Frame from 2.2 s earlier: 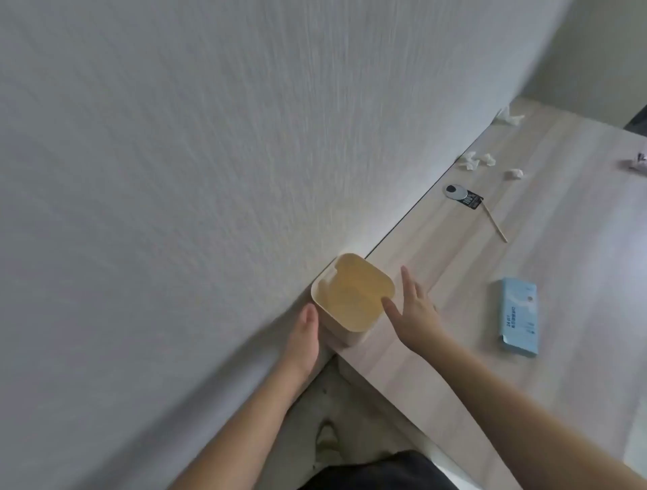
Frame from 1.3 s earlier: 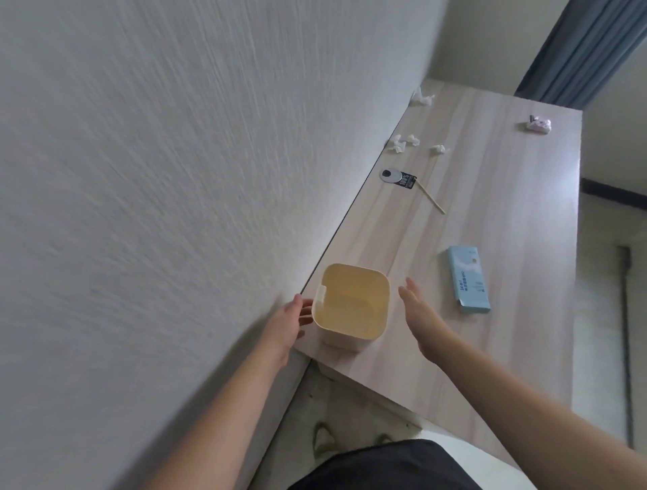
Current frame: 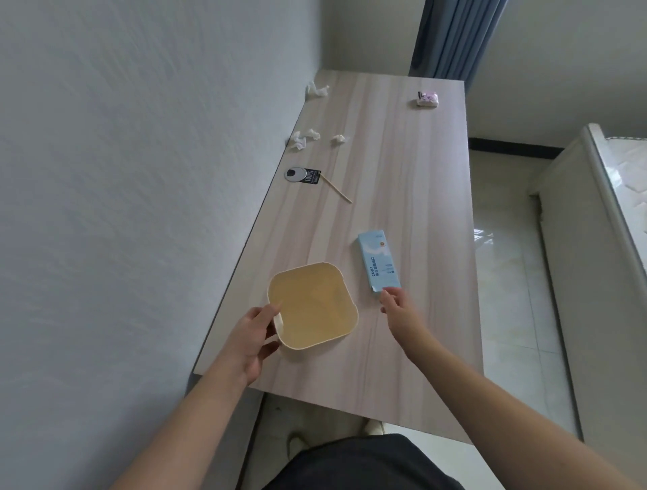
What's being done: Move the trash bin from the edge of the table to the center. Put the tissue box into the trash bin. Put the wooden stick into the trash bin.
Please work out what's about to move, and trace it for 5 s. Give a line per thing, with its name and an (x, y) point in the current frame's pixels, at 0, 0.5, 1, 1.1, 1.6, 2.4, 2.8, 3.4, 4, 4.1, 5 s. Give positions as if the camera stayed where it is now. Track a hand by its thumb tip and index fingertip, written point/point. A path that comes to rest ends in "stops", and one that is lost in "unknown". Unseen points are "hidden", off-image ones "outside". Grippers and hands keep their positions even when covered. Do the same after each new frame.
cream plastic trash bin: (312, 306) (321, 280) (313, 294) (314, 302) (308, 347) (266, 464) (342, 467) (636, 473) outside outside (620, 260)
light blue tissue box: (378, 261) (378, 256) (385, 265) (389, 268) (330, 325) (406, 112) stops
left hand: (283, 305)/(281, 312) (291, 281)/(286, 288) (287, 297)/(277, 308) (287, 307)/(277, 315) (271, 342)/(270, 352) (226, 458)/(225, 460) (297, 456)/(298, 437) (610, 459)/(567, 435) outside/(632, 404) (642, 380)/(624, 387) (579, 249)/(588, 255)
right hand: (383, 291)/(380, 291) (362, 287)/(375, 259) (385, 287)/(391, 269) (398, 281)/(397, 274) (394, 326)/(374, 329) outside outside/(414, 469) outside outside outside outside

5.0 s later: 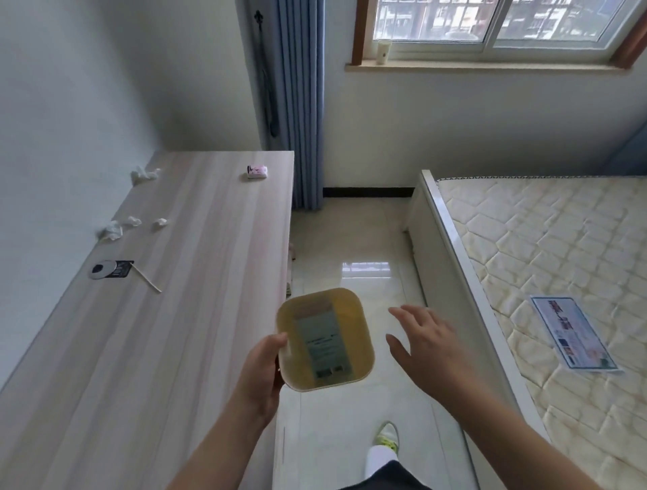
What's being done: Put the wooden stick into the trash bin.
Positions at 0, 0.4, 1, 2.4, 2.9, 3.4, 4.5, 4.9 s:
cream plastic trash bin: (325, 339) (333, 276) (270, 269) (126, 278) (138, 281) (149, 282) (176, 256) (196, 270)
thin wooden stick: (147, 278) (147, 278) (147, 278) (147, 278) (145, 268) (153, 270) (176, 222) (192, 268)
left hand: (286, 336)/(307, 336) (308, 279)/(308, 287) (243, 277)/(249, 286) (114, 301)/(123, 300) (126, 301)/(136, 303) (142, 303)/(148, 302) (165, 274)/(171, 278) (185, 287)/(189, 294)
right hand: (388, 334)/(391, 308) (390, 272)/(389, 249) (330, 238)/(325, 223) (154, 268)/(134, 270) (174, 270)/(158, 268) (178, 251)/(170, 256) (181, 207)/(174, 210) (176, 257)/(171, 267)

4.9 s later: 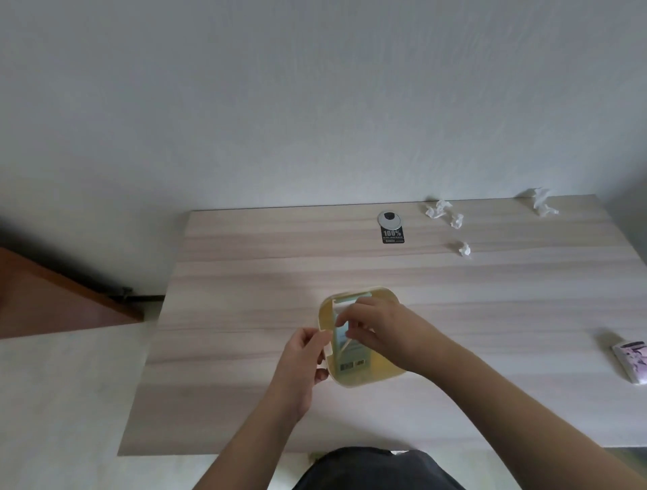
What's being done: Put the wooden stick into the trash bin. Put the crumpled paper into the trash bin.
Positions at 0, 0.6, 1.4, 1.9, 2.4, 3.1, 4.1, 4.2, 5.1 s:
cream plastic trash bin: (360, 338) (338, 330) (438, 355) (523, 382) (497, 368) (440, 309) (457, 270) (458, 268) (452, 254)
left hand: (330, 334)/(329, 338) (305, 332)/(302, 337) (402, 346)/(394, 350) (491, 379)/(478, 381) (462, 359)/(456, 367) (414, 316)/(409, 320) (432, 276)/(431, 283) (434, 273)/(430, 281) (428, 261)/(426, 266)
right hand: (349, 323)/(338, 319) (375, 313)/(369, 309) (502, 350)/(496, 337) (625, 385)/(614, 369) (587, 346)/(576, 334) (512, 278)/(504, 266) (475, 257)/(467, 257) (475, 247)/(468, 247) (490, 214)/(484, 213)

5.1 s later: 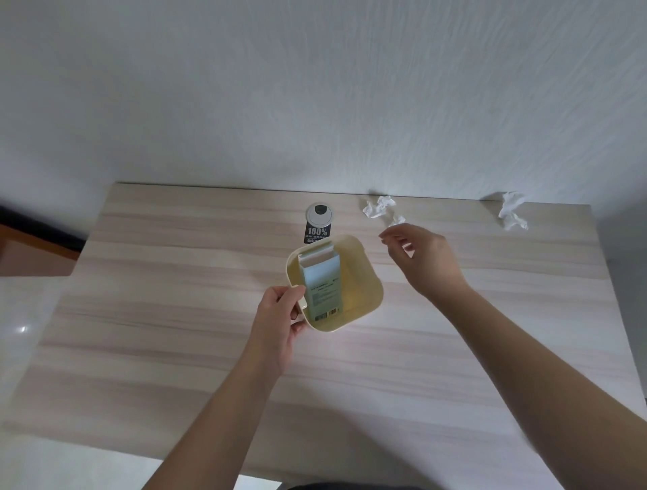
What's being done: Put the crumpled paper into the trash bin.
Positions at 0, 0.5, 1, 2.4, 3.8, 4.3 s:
cream plastic trash bin: (335, 283) (333, 269) (330, 265) (325, 244) (321, 252) (342, 271)
small crumpled paper piece: (397, 219) (394, 228) (401, 240) hidden hidden hidden
crumpled white paper wad: (378, 207) (378, 207) (378, 207) (378, 207) (386, 229) (363, 269)
left hand: (301, 290)/(297, 295) (300, 278)/(295, 285) (298, 273)/(291, 282) (295, 256)/(291, 263) (290, 261)/(287, 268) (313, 276)/(305, 280)
right hand: (390, 239)/(383, 237) (395, 236)/(391, 214) (399, 241)/(394, 240) (361, 235)/(363, 215) (394, 230)/(389, 225) (363, 276)/(368, 264)

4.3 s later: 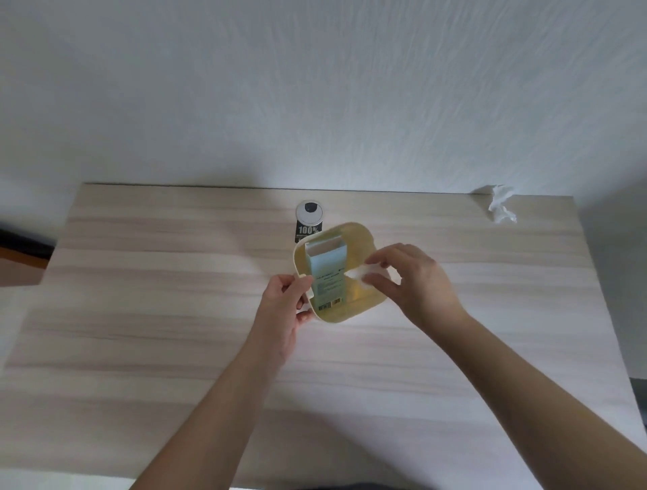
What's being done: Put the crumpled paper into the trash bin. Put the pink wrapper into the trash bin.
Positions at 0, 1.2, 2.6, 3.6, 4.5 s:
cream plastic trash bin: (340, 273) (428, 397) (499, 407) (537, 323) (506, 288)
crumpled white paper wad: (365, 272) (415, 429) hidden hidden hidden
pink wrapper packet: hidden (536, 405) (438, 369) (417, 323) (417, 323)
left hand: (310, 279)/(302, 284) (387, 374)/(373, 378) (473, 399)/(449, 399) (499, 326)/(486, 338) (480, 298)/(457, 303)
right hand: (364, 278)/(368, 265) (526, 441)/(551, 413) (540, 475)/(537, 438) (604, 280)/(599, 243) (513, 222)/(495, 199)

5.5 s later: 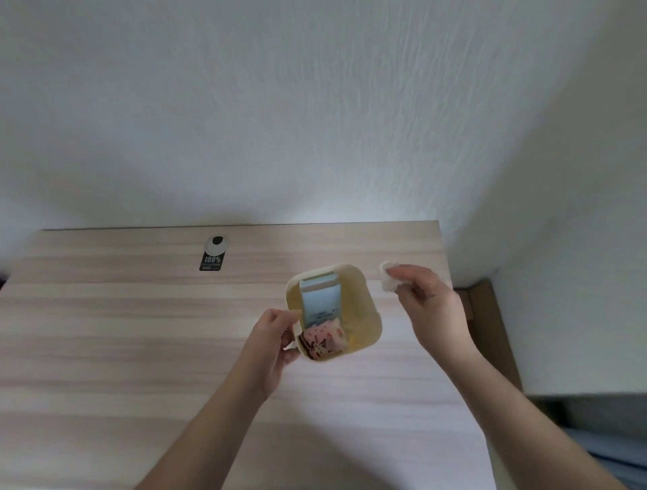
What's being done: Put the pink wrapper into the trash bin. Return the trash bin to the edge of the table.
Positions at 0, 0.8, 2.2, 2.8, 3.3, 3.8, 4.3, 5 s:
cream plastic trash bin: (334, 312) (368, 371) outside outside outside outside outside outside
long crumpled white paper: (391, 276) (82, 423) stops
left hand: (298, 317)/(287, 325) (323, 374)/(305, 383) outside outside outside outside outside outside
right hand: (399, 288)/(388, 273) (423, 322)/(409, 305) outside outside outside outside outside outside

